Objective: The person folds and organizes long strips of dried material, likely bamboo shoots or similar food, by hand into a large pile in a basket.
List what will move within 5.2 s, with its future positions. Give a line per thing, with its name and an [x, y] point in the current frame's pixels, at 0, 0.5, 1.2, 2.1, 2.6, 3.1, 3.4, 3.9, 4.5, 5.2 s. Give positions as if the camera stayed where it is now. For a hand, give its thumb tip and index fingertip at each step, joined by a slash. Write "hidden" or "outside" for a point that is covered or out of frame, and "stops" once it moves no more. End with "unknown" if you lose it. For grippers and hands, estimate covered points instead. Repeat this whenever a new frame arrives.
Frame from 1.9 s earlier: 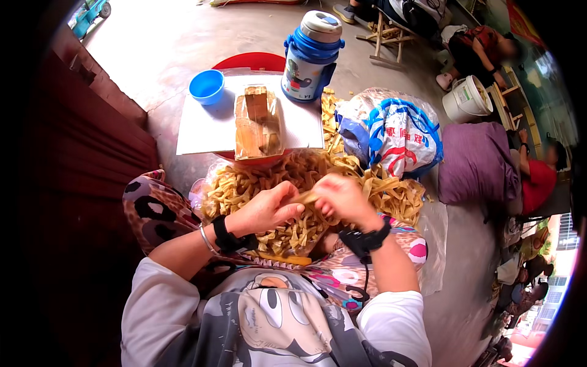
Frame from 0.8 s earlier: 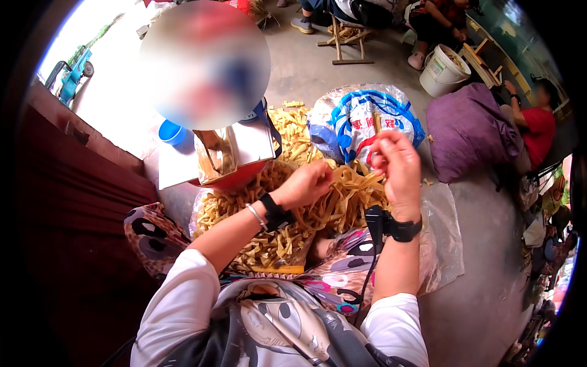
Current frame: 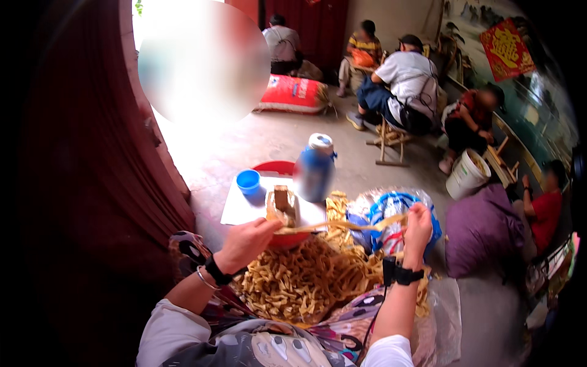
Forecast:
long pale yellow food strip: [338, 224] [295, 253] [294, 246] [291, 255] [298, 250] [291, 263] [293, 260] [296, 253] [293, 255] [300, 227]
left hand: [272, 233]/[278, 226] [277, 248]/[278, 241] [276, 244]/[282, 245] [279, 252]/[276, 241] [277, 245]/[275, 254] [282, 248]/[284, 252] [281, 248]/[282, 251] [277, 241]/[286, 241] [276, 247]/[274, 247] [261, 228]/[267, 219]
right hand: [412, 213]/[411, 206] [304, 258]/[298, 262] [289, 251]/[287, 252] [287, 254]/[280, 252] [301, 242]/[298, 247] [288, 250]/[288, 252] [291, 249]/[290, 249] [299, 242]/[301, 242] [294, 244]/[294, 244] [304, 229]/[303, 225]

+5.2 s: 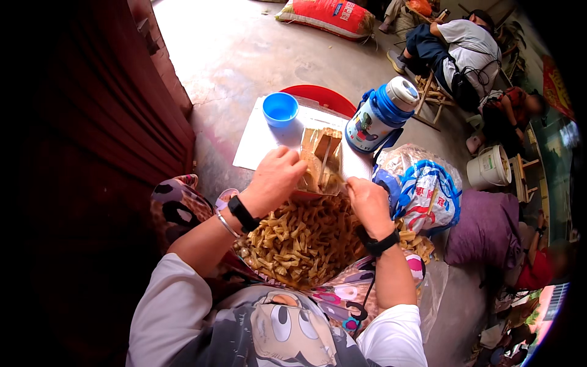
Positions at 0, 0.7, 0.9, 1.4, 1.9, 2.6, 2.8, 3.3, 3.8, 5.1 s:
long pale yellow food strip: [339, 180] [326, 217] [325, 214] [321, 214] [323, 211] [333, 214] [330, 212] [324, 220] [340, 177] [323, 216]
left hand: [294, 176]/[305, 166] [317, 231]/[314, 240] [322, 211]/[328, 206] [318, 220]/[321, 208] [315, 215]/[313, 204] [311, 217]/[305, 227] [310, 192]/[311, 200] [307, 219]/[307, 217] [292, 178]/[300, 169] [316, 221]/[320, 211]
right hand: [348, 187]/[347, 180] [336, 224]/[327, 206] [334, 217]/[326, 211] [326, 215]/[323, 205] [329, 219]/[314, 209] [353, 207]/[348, 208] [348, 211]/[343, 210] [337, 218]/[332, 218] [352, 185]/[353, 185] [328, 213]/[323, 203]

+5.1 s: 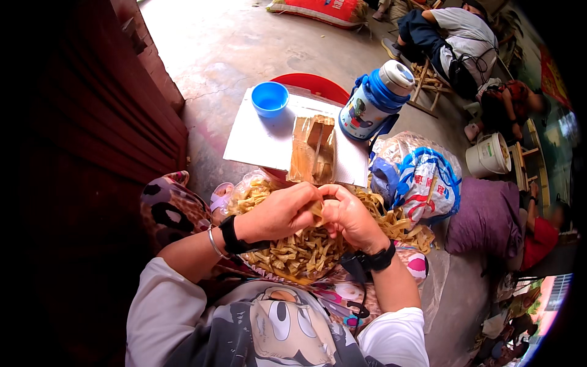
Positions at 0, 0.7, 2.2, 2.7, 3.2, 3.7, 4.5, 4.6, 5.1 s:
long pale yellow food strip: [317, 209] [318, 200] [345, 165] [317, 189] [328, 207] [325, 202] [324, 236] [327, 209] [326, 207]
left hand: [310, 214]/[314, 203] [312, 205]/[303, 208] [286, 177]/[292, 172] [284, 171]/[290, 164] [313, 212]/[307, 224] [316, 203]/[320, 199] [315, 233]/[319, 221] [313, 214]/[312, 206] [314, 212]/[311, 204]
right hand: [322, 205]/[318, 195] [326, 207]/[314, 202] [353, 172]/[353, 173] [340, 213]/[333, 214] [325, 220]/[324, 205] [334, 213]/[320, 209] [330, 224]/[310, 196] [318, 217]/[315, 195] [332, 212]/[314, 197]

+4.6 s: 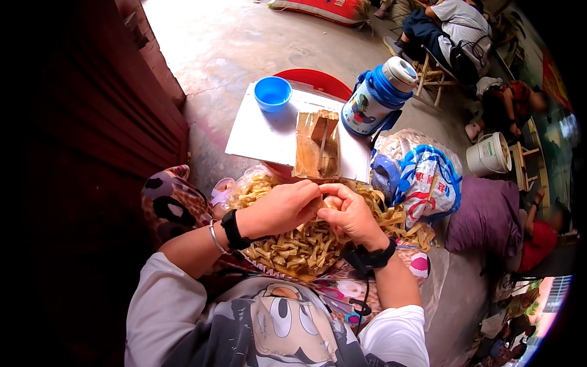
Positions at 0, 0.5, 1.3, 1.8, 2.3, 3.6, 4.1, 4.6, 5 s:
long pale yellow food strip: [328, 204] [328, 202] [333, 201] [329, 200] [338, 207] [318, 204] [316, 165] [317, 206] [317, 205]
left hand: [315, 209]/[314, 201] [316, 207]/[313, 199] [328, 215]/[326, 198] [330, 214]/[319, 211] [320, 215]/[306, 226] [296, 205]/[297, 196] [288, 164]/[295, 156] [301, 200]/[318, 188] [316, 233]/[313, 240]
right hand: [320, 212]/[317, 190] [334, 207]/[316, 192] [344, 182]/[333, 195] [337, 192]/[332, 197] [354, 178]/[355, 187] [328, 195]/[329, 181] [335, 171]/[334, 169] [322, 207]/[319, 212] [323, 220]/[310, 192]

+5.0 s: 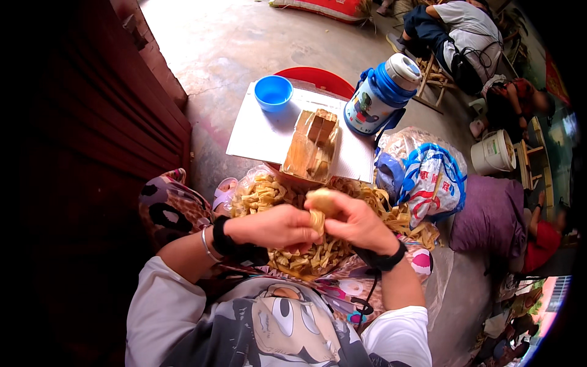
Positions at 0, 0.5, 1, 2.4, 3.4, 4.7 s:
long pale yellow food strip: [319, 207] [334, 198] [322, 199] [319, 207] [333, 166] [328, 201]
left hand: [318, 236]/[316, 243] [314, 206]/[323, 187] [314, 208]/[317, 197] [304, 209]/[299, 205] [285, 169]/[288, 165] [313, 207]/[320, 198]
right hand: [325, 223]/[311, 194] [345, 189]/[336, 187] [326, 209]/[324, 194] [328, 189]/[330, 187] [341, 173]/[339, 176] [323, 211]/[328, 184]

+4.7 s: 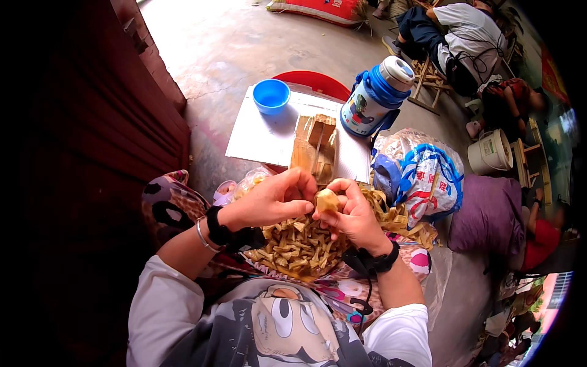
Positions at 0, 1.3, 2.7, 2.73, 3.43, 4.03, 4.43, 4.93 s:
long pale yellow food strip: [327, 200] [319, 206] [323, 207] [320, 204] [324, 162] [326, 200] [336, 186] [334, 194]
left hand: [312, 205]/[318, 198] [310, 205]/[306, 197] [303, 211]/[300, 207] [301, 206]/[299, 203] [294, 168]/[302, 158] [306, 188]/[318, 181] [308, 214]/[308, 213] [322, 210]/[326, 201]
right hand: [322, 210]/[326, 185] [322, 219]/[312, 210] [331, 188]/[332, 192] [333, 190]/[333, 195] [341, 171]/[341, 170] [332, 198]/[324, 207] [345, 205]/[330, 185] [342, 191]/[332, 191]

